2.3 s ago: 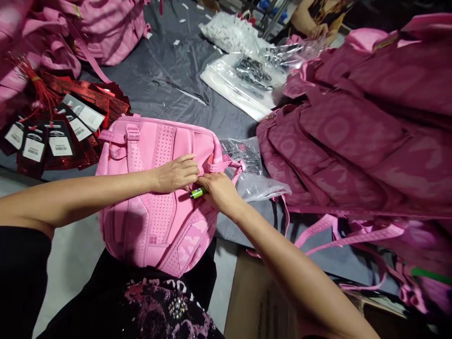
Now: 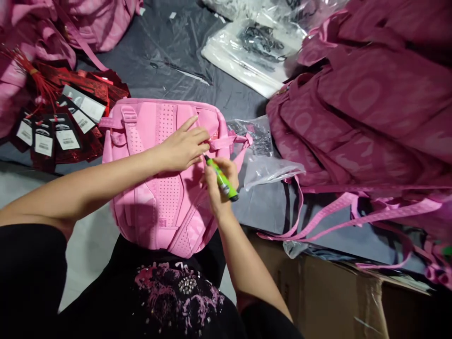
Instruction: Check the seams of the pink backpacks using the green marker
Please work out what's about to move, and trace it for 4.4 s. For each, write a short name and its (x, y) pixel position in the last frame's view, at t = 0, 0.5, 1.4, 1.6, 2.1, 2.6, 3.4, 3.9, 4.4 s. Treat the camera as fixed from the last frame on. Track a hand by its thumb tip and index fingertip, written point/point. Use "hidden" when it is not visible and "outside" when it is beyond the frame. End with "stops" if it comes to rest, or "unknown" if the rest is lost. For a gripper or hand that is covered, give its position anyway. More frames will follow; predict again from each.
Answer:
green marker: (221, 178) (237, 183) (233, 180) (236, 180) (233, 183) (251, 219) (207, 217) hidden hidden
pink backpack: (166, 176) (168, 172) (166, 165) (168, 161) (169, 163) (154, 177) (178, 230) (178, 222) (178, 212)
left hand: (202, 160)/(207, 151) (204, 176)/(199, 170) (204, 171)/(200, 172) (206, 168)/(199, 171) (204, 170)/(196, 170) (199, 195)/(190, 196) (197, 202)/(191, 193) unknown
right hand: (215, 166)/(218, 162) (220, 172)/(220, 176) (215, 170)/(217, 174) (215, 169)/(216, 173) (215, 171)/(216, 174) (230, 199)/(229, 198) (201, 213)/(205, 192) unknown

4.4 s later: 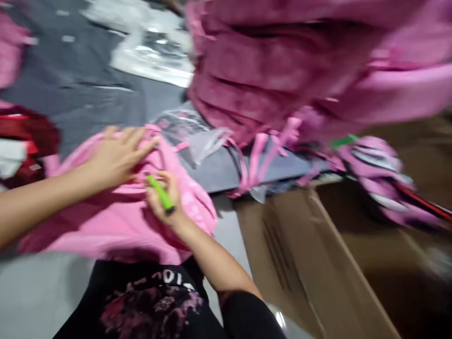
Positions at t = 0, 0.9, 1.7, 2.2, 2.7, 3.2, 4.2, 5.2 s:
green marker: hidden (152, 170) (158, 179) (149, 174) (147, 175) (141, 178) (136, 176) (118, 170)
left hand: (146, 173)/(159, 143) (140, 160)/(153, 136) (136, 156)/(152, 134) (134, 157)/(152, 134) (134, 157)/(152, 134) (110, 162)/(141, 129) (98, 156)/(108, 122) (102, 158)/(114, 124)

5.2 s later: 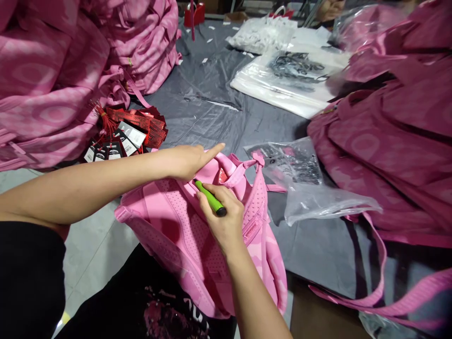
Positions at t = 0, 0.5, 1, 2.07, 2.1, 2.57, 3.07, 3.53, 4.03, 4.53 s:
green marker: (210, 198) (211, 197) (210, 196) hidden hidden hidden (280, 199) (293, 196) (306, 192) (290, 200)
pink backpack: (205, 231) (201, 229) (200, 226) (202, 226) (203, 227) (245, 225) (245, 225) (245, 225) (227, 227) (205, 232)
clear plastic bag of labels: (297, 179) (297, 179) (297, 179) (297, 179) (297, 179) (287, 184) (306, 166) (272, 151) stops
left hand: (196, 174)/(224, 146) (197, 173)/(223, 146) (197, 173)/(222, 146) (196, 171)/(217, 147) (201, 166)/(218, 146) (324, 147)/(307, 143) (372, 111)/(356, 112) (319, 112)/(325, 94) (269, 161)/(276, 153) (223, 176)/(231, 167)
right hand: (202, 194)/(201, 189) (202, 193)/(202, 188) (200, 190)/(201, 185) (273, 206)/(266, 190) (274, 205)/(268, 190) (278, 201)/(280, 187) (284, 195)/(299, 184) (263, 193)/(269, 184) (287, 185)/(287, 186) (293, 175)/(291, 178)

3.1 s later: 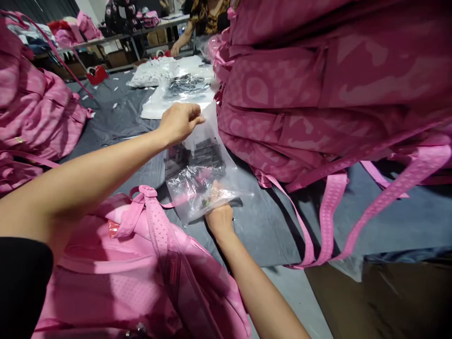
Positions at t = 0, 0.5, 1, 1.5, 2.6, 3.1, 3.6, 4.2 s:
green marker: (206, 202) (213, 194) (220, 186) (215, 198) outside (125, 269) (120, 262) (87, 244)
pink backpack: (138, 273) (138, 273) (108, 291) (85, 313) outside (77, 329) (48, 337) (83, 332)
clear plastic bag of labels: (200, 169) (181, 166) stops
small black and pink label: hidden hidden (211, 181) hidden (77, 321) (107, 263) hidden hidden
left hand: (202, 119)/(199, 121) (183, 128)/(183, 114) (120, 201)/(137, 185) (78, 239)/(100, 219) (60, 322)/(79, 310) (64, 278)/(66, 274) (70, 273)/(38, 254) (74, 264)/(62, 236)
right hand: (207, 197)/(213, 182) (192, 203)/(195, 191) (205, 187)/(206, 188) (204, 177)/(207, 178) (102, 320)/(102, 305) (125, 269)/(118, 263) (114, 261)/(120, 261) (73, 254)/(82, 247)

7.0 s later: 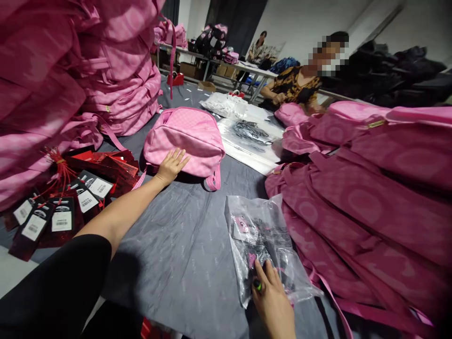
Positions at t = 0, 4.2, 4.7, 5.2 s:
green marker: (258, 284) hidden hidden (261, 327)
pink backpack: (184, 143) hidden hidden (168, 169)
clear plastic bag of labels: (265, 247) (295, 294) (295, 294) (299, 307)

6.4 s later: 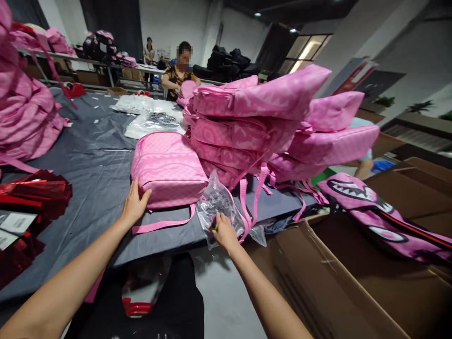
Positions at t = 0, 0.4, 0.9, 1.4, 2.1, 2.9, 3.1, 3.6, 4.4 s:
green marker: (215, 227) (223, 220) (225, 157) (61, 121) (95, 212) (131, 228) (100, 229) (102, 240) (106, 259)
clear plastic bag of labels: (220, 207) (214, 207) (214, 205) (53, 189) (26, 186) outside stops
pink backpack: hidden hidden hidden hidden hidden hidden hidden (49, 294) (57, 271)
left hand: (149, 192)/(137, 179) (125, 242)/(127, 231) (126, 274)/(134, 262) (63, 216)/(76, 201) outside unknown
right hand: (214, 224)/(217, 212) (223, 218)/(223, 214) (219, 162)/(220, 157) (39, 128)/(72, 125) (97, 217)/(91, 211) (122, 231)/(121, 219) (82, 230)/(90, 214) unknown

